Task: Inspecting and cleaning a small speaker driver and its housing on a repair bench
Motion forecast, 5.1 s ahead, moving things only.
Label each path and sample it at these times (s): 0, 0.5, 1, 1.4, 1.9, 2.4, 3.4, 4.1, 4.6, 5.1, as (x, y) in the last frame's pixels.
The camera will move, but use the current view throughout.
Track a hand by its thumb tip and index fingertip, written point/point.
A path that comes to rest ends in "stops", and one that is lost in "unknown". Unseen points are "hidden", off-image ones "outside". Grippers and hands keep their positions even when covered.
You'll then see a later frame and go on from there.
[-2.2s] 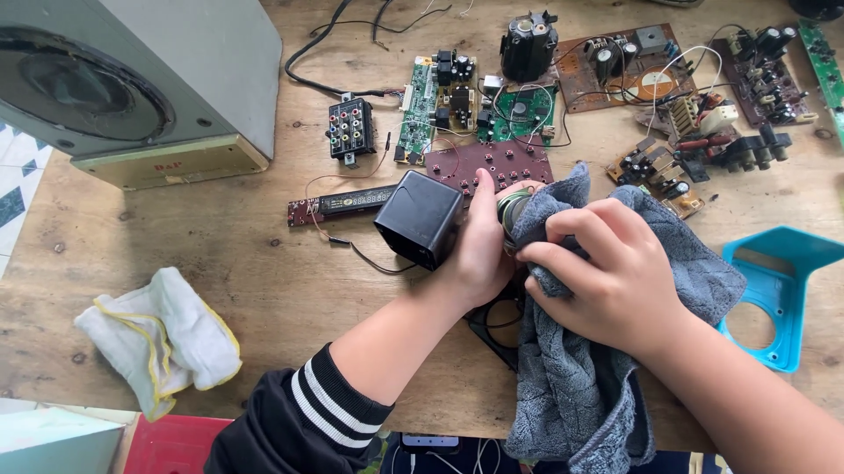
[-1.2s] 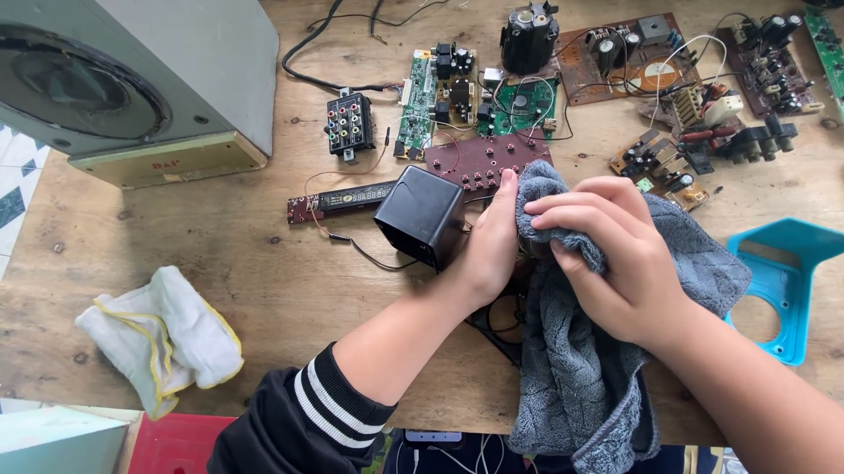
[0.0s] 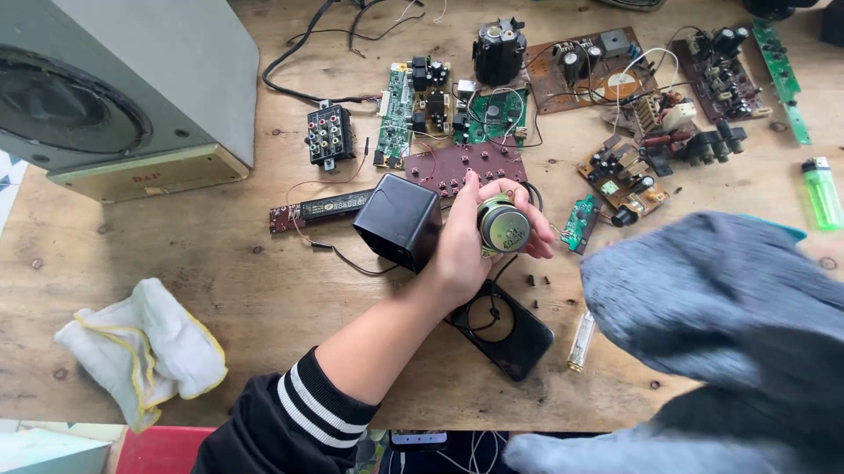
grey-blue towel: hidden hidden (837, 371) (826, 292) stops
small round speaker driver: (502, 226) (507, 226) (513, 224) (514, 226) (507, 223) (503, 217) (506, 221) (510, 217) (522, 219) (537, 214)
blue plastic speaker shell: (781, 228) (781, 228) (781, 228) (781, 228) (746, 282) (789, 252) (747, 233) stops
left hand: (469, 170)/(522, 206) (466, 170)/(523, 206) (480, 169)/(534, 212) (483, 169)/(531, 212) (475, 169)/(519, 209) (470, 166)/(513, 200) (500, 177)/(509, 198) (500, 185)/(500, 202) (527, 188)/(493, 204) (544, 220)/(528, 213)

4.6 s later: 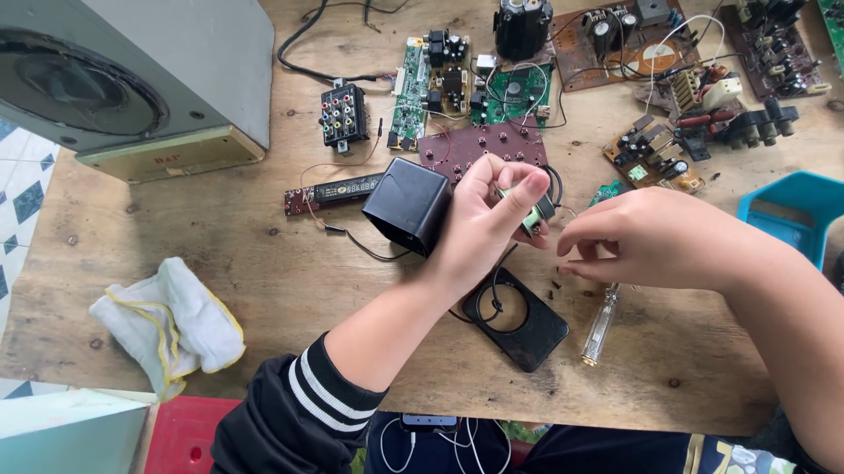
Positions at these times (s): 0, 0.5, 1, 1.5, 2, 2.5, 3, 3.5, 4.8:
small round speaker driver: (531, 211) (548, 206) (628, 169) (650, 146) (663, 138) (698, 143) (782, 136) (622, 253) (609, 287)
black speaker housing with cable: (407, 205) (407, 205) (407, 205) (422, 211) (435, 207) (435, 182) (484, 97) (484, 143) (508, 155)
left hand: (537, 178)/(502, 193) (552, 214)/(538, 204) (358, 190)/(373, 195) (422, 229)/(442, 172) (432, 193)/(436, 166) (420, 156)/(429, 120) (499, 91)/(517, 22) (472, 164)/(522, 102) (474, 168)/(527, 111)
right hand: (573, 267)/(573, 267) (551, 219)/(546, 185) (626, 163)/(619, 133) (653, 144)/(649, 109) (672, 131)/(668, 103) (720, 137)/(713, 99) (829, 112)/(809, 112) (569, 266)/(561, 253) (557, 312)/(519, 269)

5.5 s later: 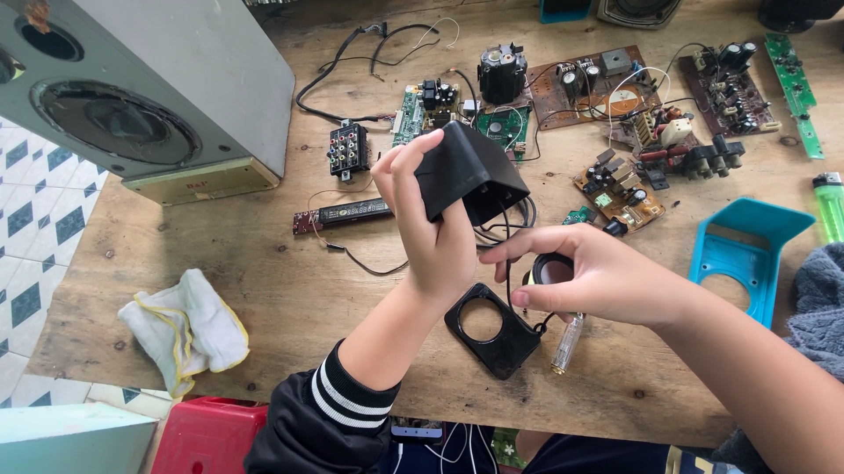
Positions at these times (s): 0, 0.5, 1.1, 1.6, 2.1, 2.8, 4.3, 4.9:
small round speaker driver: (551, 274) (548, 265) (580, 217) (691, 171) (680, 142) (685, 135) (705, 130) (605, 228)
black speaker housing with cable: (472, 175) (484, 181) (509, 182) (533, 213) (548, 217) (550, 208) (564, 207) (523, 169)
left hand: (431, 175)/(440, 134) (447, 181)/(449, 142) (522, 185)/(475, 126) (532, 199)/(543, 177) (540, 217)/(546, 166) (539, 214)/(573, 188) (563, 249)/(558, 250) (532, 201)/(533, 193)
right hand: (511, 301)/(489, 265) (505, 281)/(488, 240) (547, 205)/(552, 203) (659, 131)/(679, 148) (647, 128)/(688, 102) (652, 127)/(690, 100) (674, 119)/(712, 92) (552, 238)/(552, 203)

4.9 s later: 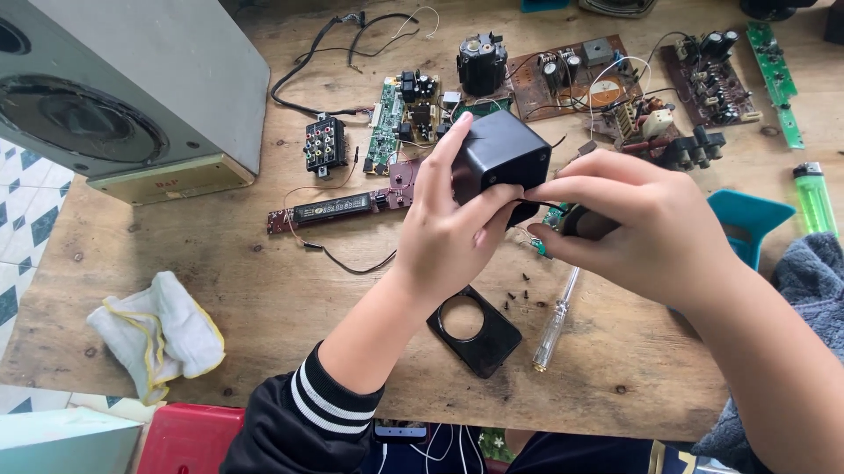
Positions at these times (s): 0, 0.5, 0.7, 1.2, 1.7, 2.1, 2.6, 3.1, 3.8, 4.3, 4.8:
small round speaker driver: (588, 224) (556, 230) (553, 226) hidden hidden hidden (598, 213) (589, 192) (555, 195) (542, 210) (550, 220)
black speaker housing with cable: (504, 162) (494, 168) (498, 174) (511, 178) (507, 163) (514, 167) (521, 177) (538, 207) (531, 215) (526, 210) (524, 197)
left hand: (514, 195)/(515, 188) (514, 207)/(510, 173) (516, 215)/(519, 175) (527, 237)/(528, 176) (517, 207)/(523, 172) (530, 208)/(534, 184) (516, 208)/(525, 180) (570, 251)/(543, 196) (563, 247)/(534, 195) (562, 250)/(535, 196) (568, 256)/(526, 196)
right hand: (535, 234)/(533, 198) (525, 228)/(517, 210) (534, 213)/(534, 209) (583, 207)/(583, 250) (558, 205)/(572, 244) (557, 195)/(560, 224) (578, 185)/(578, 193) (592, 196)/(595, 172) (559, 198)/(573, 189) (549, 220)/(559, 208) (560, 216)/(588, 204)

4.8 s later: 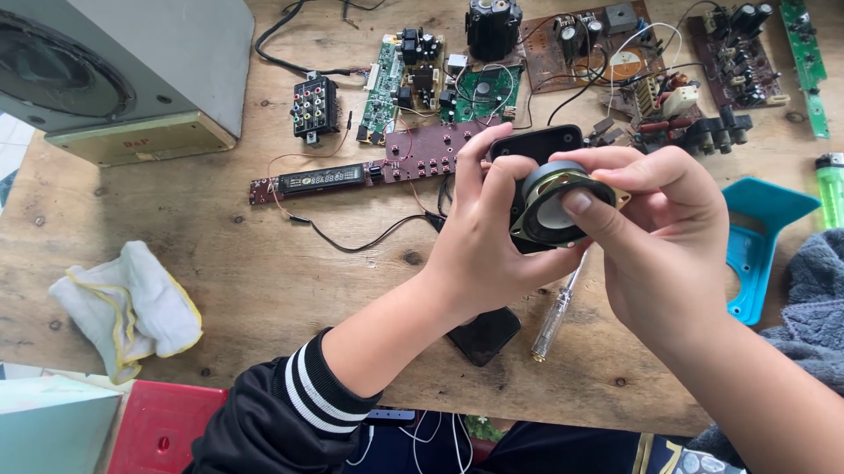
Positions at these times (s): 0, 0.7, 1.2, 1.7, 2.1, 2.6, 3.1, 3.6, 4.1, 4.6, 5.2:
small round speaker driver: (564, 205) (543, 222) (573, 190) (562, 195) (567, 194) (570, 197) (568, 198) (566, 202) (566, 205) (559, 206) (547, 181)
black speaker housing with cable: (534, 178) (524, 169) (534, 202) (535, 207) (540, 210) (548, 205) (548, 203) (548, 202) (545, 201) (543, 201) (543, 168)
left hand: (579, 246)/(537, 177) (561, 235)/(524, 179) (526, 200)/(544, 157) (540, 208)/(525, 144) (569, 232)/(530, 141) (564, 228)/(531, 136) (562, 226)/(533, 142) (551, 223)/(532, 148) (562, 232)/(531, 151) (556, 228)/(530, 149) (540, 205)/(505, 131)
right hand: (576, 202)/(612, 189) (560, 226)/(589, 209) (577, 179)/(600, 158) (557, 188)/(569, 167) (570, 174)/(584, 163) (572, 174)/(590, 162) (569, 180)/(595, 166) (566, 189)/(628, 152) (567, 191)/(586, 163) (560, 190)/(564, 165) (562, 187)/(595, 92)

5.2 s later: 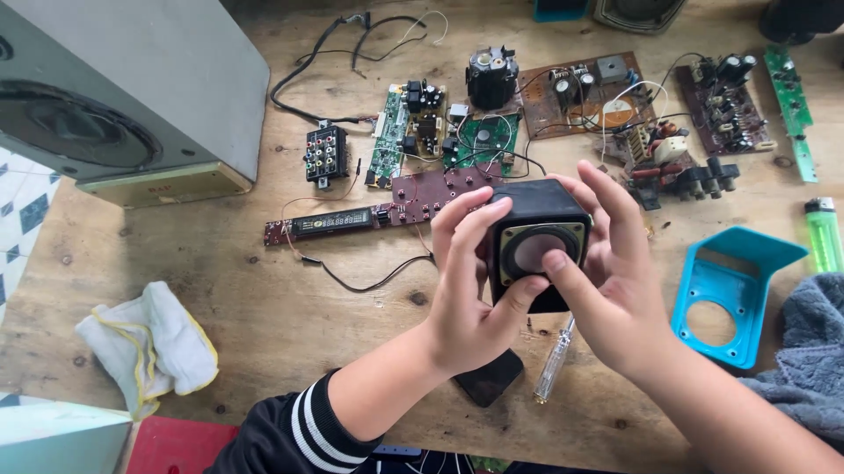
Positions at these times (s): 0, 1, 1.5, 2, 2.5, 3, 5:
grey-blue towel: (804, 355) (804, 355) (804, 355) (804, 355) (804, 355) (804, 355) outside
small round speaker driver: (541, 252) (524, 230) (505, 227) (501, 230) (543, 259) (576, 257) (509, 311)
black speaker housing with cable: (537, 240) (526, 248) (511, 241) (511, 240) (523, 244) (498, 232) (472, 243)
left hand: (534, 277)/(502, 208) (516, 227)/(509, 177) (484, 210)/(495, 185) (505, 234)/(497, 183) (544, 275)/(520, 188) (444, 191)/(475, 169) (402, 191)/(458, 172)
right hand: (555, 255)/(583, 171) (548, 230)/(542, 183) (541, 242)/(535, 177) (542, 247)/(542, 182) (541, 252)/(538, 200) (535, 265)/(578, 205) (831, 432)/(831, 406)

